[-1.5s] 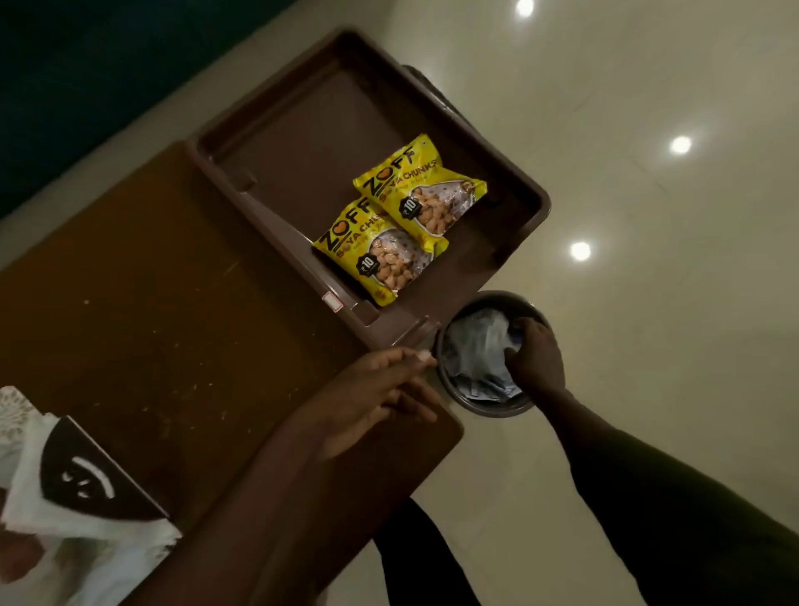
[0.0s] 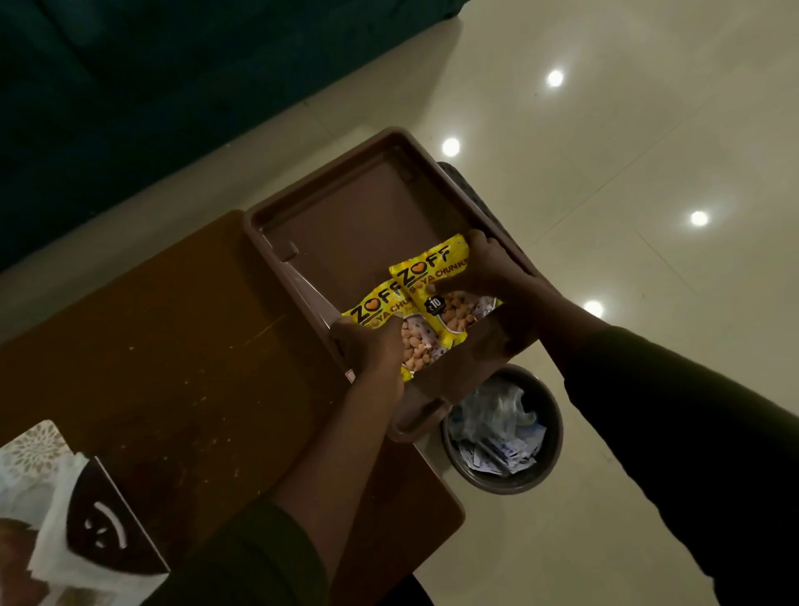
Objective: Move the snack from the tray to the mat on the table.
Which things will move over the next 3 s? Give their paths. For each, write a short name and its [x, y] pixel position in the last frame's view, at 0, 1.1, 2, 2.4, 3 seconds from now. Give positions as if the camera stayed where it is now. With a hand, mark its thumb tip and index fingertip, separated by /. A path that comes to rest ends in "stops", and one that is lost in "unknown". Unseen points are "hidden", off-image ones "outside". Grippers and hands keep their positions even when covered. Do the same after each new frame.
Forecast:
yellow Zoff soya chunks packet: [397, 330] [318, 313] outside outside outside
yellow Zoff soya chunks packet: [444, 289] [430, 272] outside outside outside
left hand: [401, 314]/[357, 319] [287, 312]/[273, 304] outside outside outside
right hand: [430, 285]/[467, 233] [426, 260]/[426, 225] outside outside outside

